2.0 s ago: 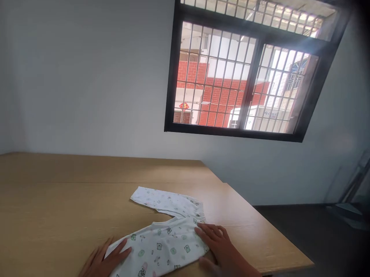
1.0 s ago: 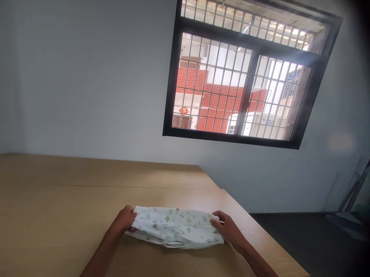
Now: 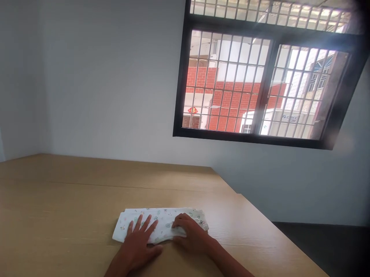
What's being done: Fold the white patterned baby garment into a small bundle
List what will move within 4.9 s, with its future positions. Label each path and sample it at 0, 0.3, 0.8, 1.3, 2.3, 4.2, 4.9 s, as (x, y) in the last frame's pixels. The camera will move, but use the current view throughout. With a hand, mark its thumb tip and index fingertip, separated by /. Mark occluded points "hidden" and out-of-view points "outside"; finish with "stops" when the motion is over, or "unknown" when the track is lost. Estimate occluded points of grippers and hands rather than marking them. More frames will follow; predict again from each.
white patterned baby pants: (162, 224) (157, 242) (157, 246) (157, 248) (156, 247) (181, 267) (158, 244)
left hand: (161, 244)/(159, 220) outside/(150, 251) (124, 253)/(114, 257) (122, 241)/(111, 253) (117, 245)/(121, 242) (151, 272)/(161, 259) (141, 254)/(147, 241)
right hand: (177, 238)/(173, 229) (181, 227)/(183, 230) (190, 210)/(189, 208) (193, 209)/(193, 209) (192, 208)/(193, 207) (207, 230)/(199, 218) (168, 236)/(166, 227)

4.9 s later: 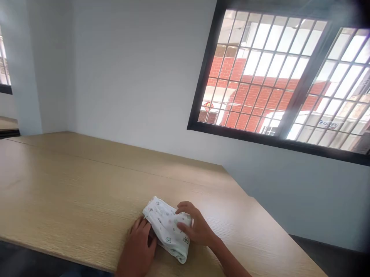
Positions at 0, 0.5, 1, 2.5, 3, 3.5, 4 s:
white patterned baby pants: (168, 229) (163, 230) (171, 245) (167, 225) (167, 225) (169, 226) (166, 243)
left hand: (151, 234)/(156, 223) (159, 260)/(174, 246) (157, 246)/(155, 239) (151, 229)/(152, 235) (151, 231)/(152, 217) (160, 240)/(156, 242) (155, 254)/(155, 220)
right hand: (178, 223)/(176, 215) (182, 253)/(175, 226) (186, 265)/(181, 253) (184, 225)/(179, 227) (184, 227)/(177, 227) (178, 224)/(176, 218) (172, 235)/(171, 226)

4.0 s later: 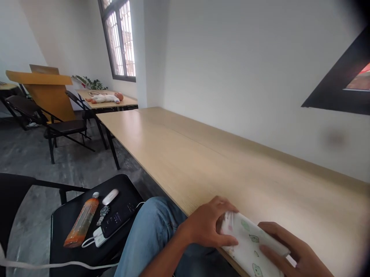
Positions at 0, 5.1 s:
white patterned baby pants: (251, 245) (287, 252)
left hand: (240, 248)/(240, 212) (231, 224)/(236, 216)
right hand: (259, 242)/(256, 230) outside/(326, 251)

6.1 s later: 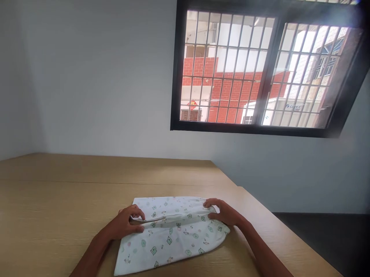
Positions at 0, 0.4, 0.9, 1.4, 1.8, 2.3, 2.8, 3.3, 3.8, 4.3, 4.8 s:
white patterned baby pants: (171, 231) (171, 223) (171, 216) (172, 213) (159, 236) (170, 241) (171, 244) (170, 246) stops
left hand: (143, 225)/(143, 220) (144, 210)/(141, 215) (133, 201)/(133, 195) (140, 209)/(141, 209) (140, 209)/(139, 203) (165, 266)/(172, 219) (163, 255)/(167, 233) (161, 239)/(157, 230) (158, 229)/(156, 224) (157, 228)/(154, 224) (158, 236)/(155, 226)
right hand: (210, 216)/(206, 208) (209, 203)/(207, 205) (208, 196)/(211, 201) (207, 201)/(208, 202) (202, 226)/(200, 236) (178, 231)/(174, 225) (176, 239)/(175, 232) (179, 233)/(178, 230) (181, 222)/(180, 223) (181, 222)/(180, 222) (180, 231)/(180, 223)

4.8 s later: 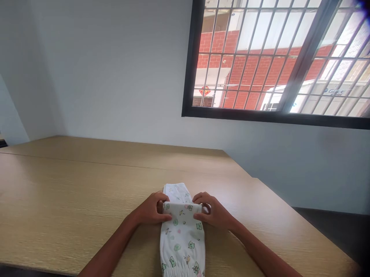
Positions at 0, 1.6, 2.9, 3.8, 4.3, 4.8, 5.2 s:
white patterned baby pants: (182, 229) (184, 226) (181, 220) (182, 218) stops
right hand: (193, 216)/(193, 208) (192, 212)/(190, 202) (194, 213)/(194, 208) (194, 214)/(192, 205) (193, 210)/(193, 209) stops

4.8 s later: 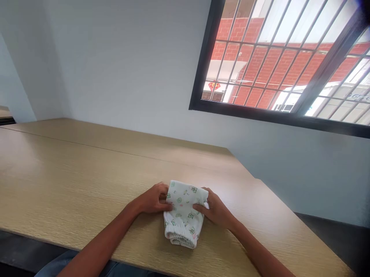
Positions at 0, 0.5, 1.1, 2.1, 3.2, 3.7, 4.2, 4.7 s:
white patterned baby pants: (185, 213) (184, 212) (185, 212) (184, 211) (185, 197) (179, 196) (185, 218) (185, 215)
left hand: (173, 208)/(177, 202) (174, 206)/(178, 197) (172, 207)/(178, 198) (173, 199)/(175, 197) (174, 186)/(176, 177) (168, 184)/(164, 182) (175, 203)/(174, 201) (174, 226)/(180, 192)
right hand: (194, 204)/(194, 200) (197, 209)/(195, 202) (196, 212)/(193, 201) (201, 206)/(195, 204) (198, 196)/(194, 193) (201, 192)/(203, 189) (195, 204)/(195, 214) (192, 220)/(186, 198)

